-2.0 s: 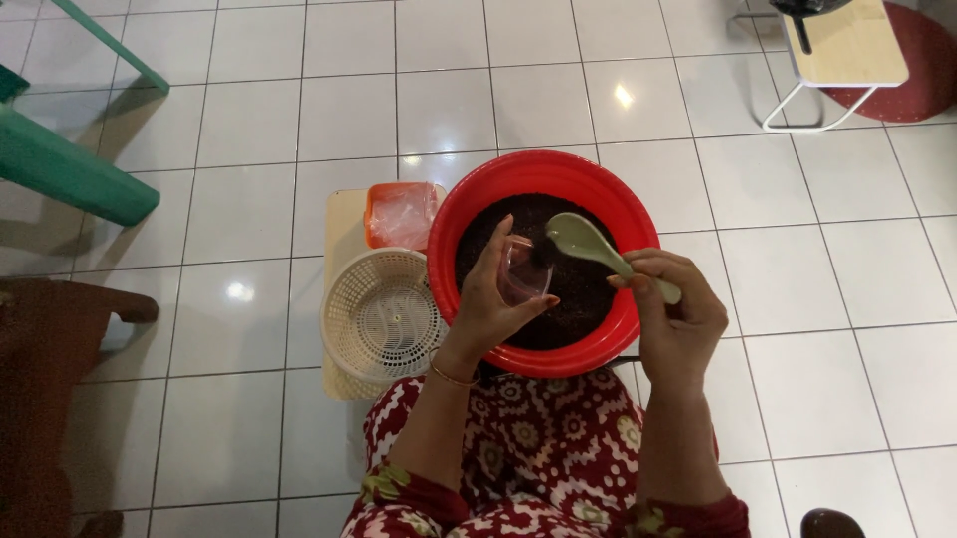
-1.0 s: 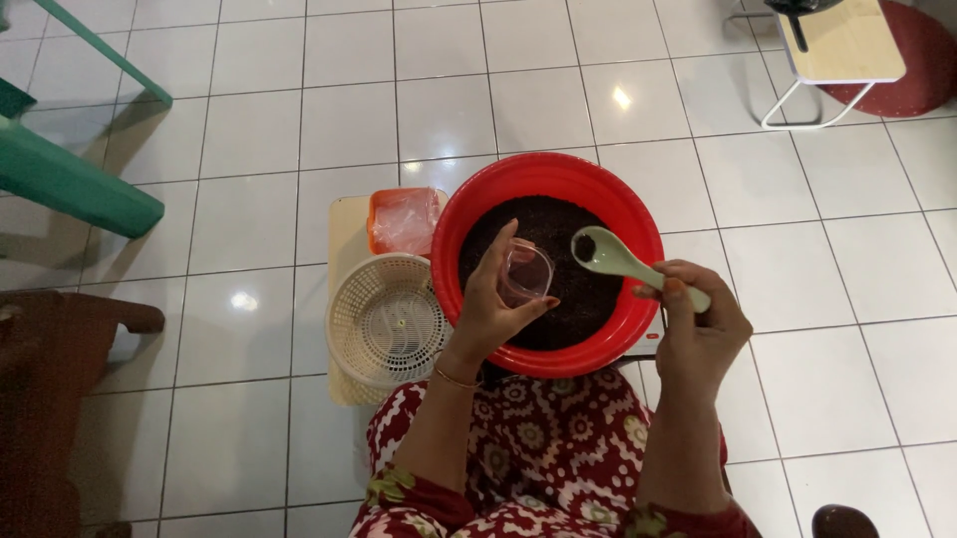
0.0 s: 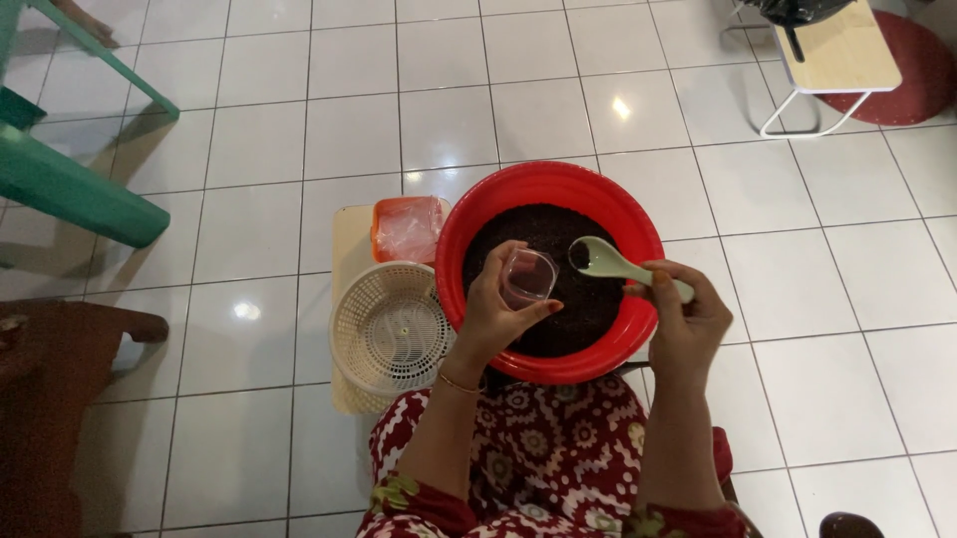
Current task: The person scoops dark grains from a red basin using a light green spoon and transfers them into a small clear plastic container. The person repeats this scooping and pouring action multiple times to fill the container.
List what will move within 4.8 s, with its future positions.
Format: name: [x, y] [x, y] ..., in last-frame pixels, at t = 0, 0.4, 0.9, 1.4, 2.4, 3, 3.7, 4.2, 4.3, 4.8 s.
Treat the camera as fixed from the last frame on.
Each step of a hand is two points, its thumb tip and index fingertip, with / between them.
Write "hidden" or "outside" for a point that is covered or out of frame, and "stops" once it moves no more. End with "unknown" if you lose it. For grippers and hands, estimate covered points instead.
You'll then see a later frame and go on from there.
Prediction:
light green spoon: [621, 266] [605, 268] [588, 282] [613, 267] [593, 259] [621, 254] [610, 277] [620, 255] [622, 255] [602, 269]
right hand: [658, 273]/[655, 271] [623, 285]/[625, 284] [601, 280]/[600, 279] [646, 270]/[641, 264] [603, 256]/[602, 253] [645, 274]/[648, 273] [632, 279]/[627, 275] [640, 277]/[644, 275] [634, 270]/[638, 268] [611, 271]/[611, 267]

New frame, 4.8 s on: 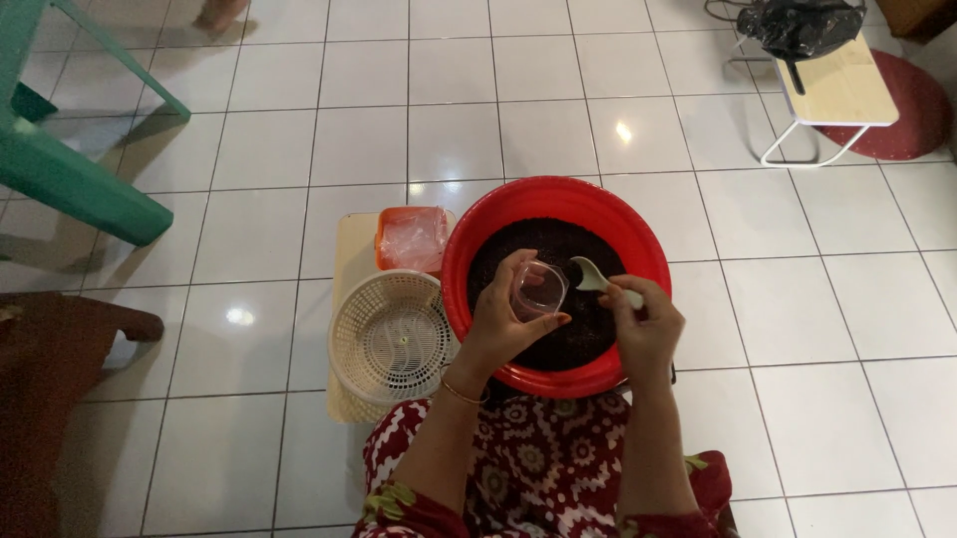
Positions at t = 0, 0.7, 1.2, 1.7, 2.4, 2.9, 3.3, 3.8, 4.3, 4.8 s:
light green spoon: [601, 282] [632, 285] [604, 313] [629, 291] [615, 320] [606, 311] [638, 292] [631, 298] [609, 311] [635, 288]
small clear plastic container: [538, 290] [538, 290] [524, 283] [528, 282] [529, 282] [531, 282] [534, 285] [532, 283] [518, 275] [531, 281]
left hand: [575, 325]/[537, 253] [574, 322]/[536, 252] [565, 314]/[512, 240] [565, 317]/[524, 246] [562, 312]/[526, 247] [566, 314]/[529, 248] [569, 319]/[534, 250] [566, 310]/[528, 247] [558, 298]/[514, 243] [567, 312]/[527, 246]
right hand: [610, 285]/[610, 281] [646, 296]/[649, 297] [620, 305]/[619, 309] [665, 305]/[662, 304] [636, 307]/[631, 312] [643, 300]/[630, 303] [683, 310]/[677, 308] [660, 309]/[654, 309] [622, 299]/[619, 303] [679, 304]/[670, 302]

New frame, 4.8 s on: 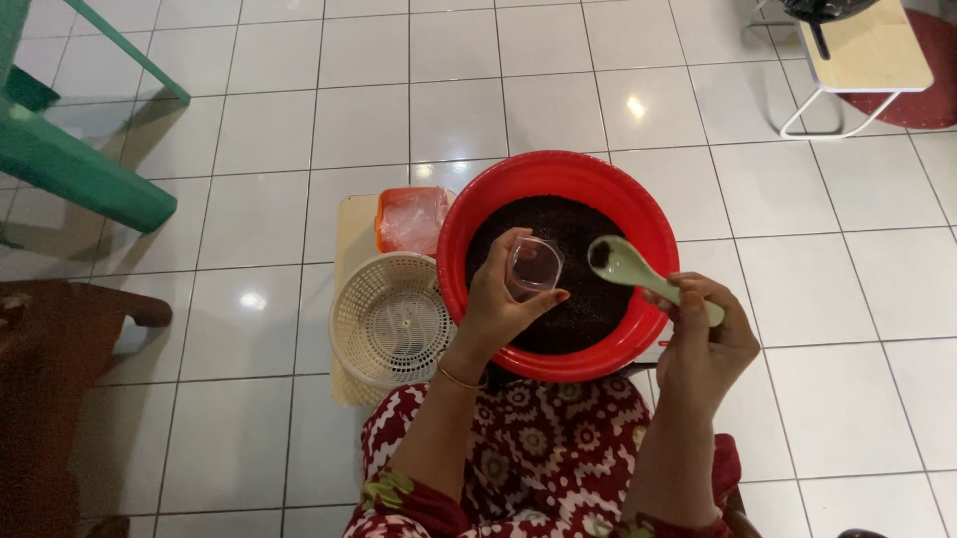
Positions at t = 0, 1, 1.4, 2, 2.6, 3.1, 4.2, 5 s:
light green spoon: [643, 275] [615, 309] [641, 275] [639, 278] [597, 275] [615, 287] [642, 293] [613, 277]
small clear plastic container: [534, 267] [530, 264] [536, 268] [513, 258] [523, 264] [537, 273] [530, 265] [541, 273]
left hand: [571, 300]/[530, 232] [571, 296]/[525, 229] [575, 301]/[533, 231] [556, 281]/[503, 223] [563, 287]/[518, 232] [571, 299]/[537, 244] [565, 289]/[524, 238] [578, 305]/[541, 243]
right hand: [689, 291]/[680, 288] [642, 286]/[627, 295] [687, 293]/[674, 295] [649, 279]/[646, 279] [608, 289]/[606, 289] [643, 285]/[636, 282] [659, 285]/[657, 290] [646, 309]/[644, 305]

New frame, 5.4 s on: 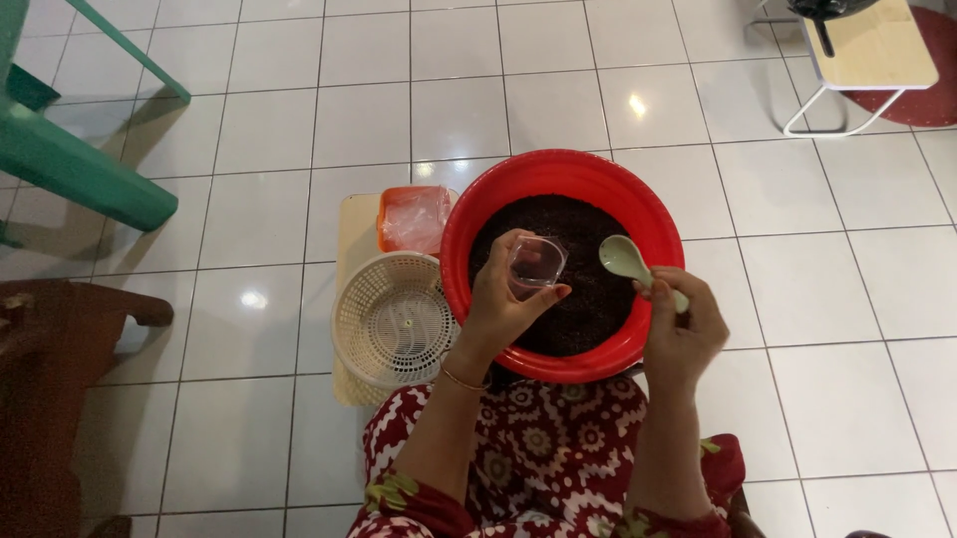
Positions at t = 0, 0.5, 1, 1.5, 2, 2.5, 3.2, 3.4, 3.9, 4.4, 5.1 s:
light green spoon: [637, 269] [607, 276] [624, 257] [610, 289] [606, 265] [576, 314] [563, 325] stops
small clear plastic container: [537, 265] [535, 265] [541, 265] [534, 264] [538, 268] [532, 263] [527, 258] [525, 256] [533, 265] [545, 294] [511, 279]
left hand: [575, 291]/[534, 235] [573, 291]/[532, 233] [573, 294]/[536, 234] [573, 291]/[530, 231] [577, 297]/[537, 233] [565, 285]/[527, 234] [559, 280]/[522, 233] [557, 276]/[521, 229] [567, 283]/[532, 239] [570, 317]/[549, 269] [541, 303]/[514, 258]
right hand: [657, 278]/[652, 278] [640, 277]/[634, 275] [653, 286]/[652, 283] [635, 284]/[626, 285] [635, 296]/[638, 293] [573, 354]/[570, 340] [531, 399]/[532, 376] [521, 384]/[528, 372] [519, 385]/[527, 384] [533, 402]/[538, 388] [573, 388]/[567, 374]

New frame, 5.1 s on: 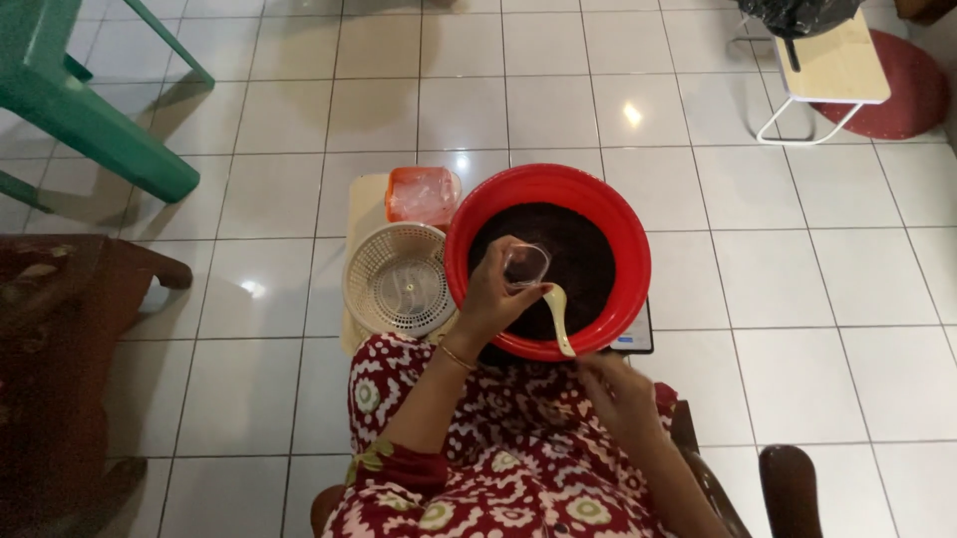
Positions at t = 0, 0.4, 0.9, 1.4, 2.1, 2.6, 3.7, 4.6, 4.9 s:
light green spoon: [559, 315] [559, 315] [559, 315] [559, 315] [559, 315] [559, 315] [559, 315] [588, 279] [586, 279]
small clear plastic container: [523, 266] [519, 272] [515, 271] [512, 271] [499, 267] [502, 264] [514, 258] [527, 254] [526, 254]
left hand: [552, 290]/[527, 246] [552, 295]/[520, 248] [543, 292]/[515, 251] [542, 290]/[512, 248] [530, 288]/[501, 244] [532, 284]/[500, 239] [542, 276]/[512, 232] [552, 271]/[524, 231] [550, 271]/[522, 232]
right hand: [577, 376]/[571, 363] [545, 344]/[554, 318] [642, 316]/[643, 295] [647, 287]/[637, 279] [660, 290]/[637, 270] [667, 290]/[641, 268] [636, 296]/[639, 278] [574, 291]/[576, 283] [573, 289]/[574, 283]

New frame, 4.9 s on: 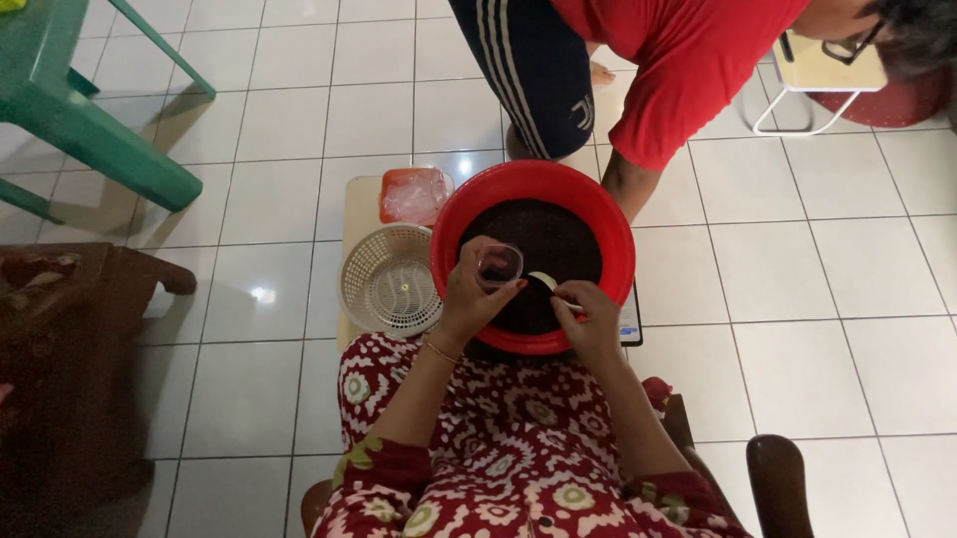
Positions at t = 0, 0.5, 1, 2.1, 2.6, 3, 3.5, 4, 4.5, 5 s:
light green spoon: [555, 291] [558, 289] [562, 288] [567, 258] [572, 260] [559, 274] [545, 250] [569, 296] [583, 273] [559, 266]
left hand: [524, 283]/[495, 245] [530, 283]/[500, 245] [530, 283]/[500, 244] [535, 299]/[502, 241] [525, 279]/[493, 242] [529, 285]/[493, 243] stops
right hand: [552, 299]/[552, 293] [555, 296]/[556, 289] [564, 286]/[562, 287] [599, 254]/[589, 252] [588, 255]/[583, 251] [579, 265]/[570, 264] [580, 262]/[572, 256] [582, 285]/[580, 286] [621, 267]/[607, 266] [588, 274]/[581, 270]

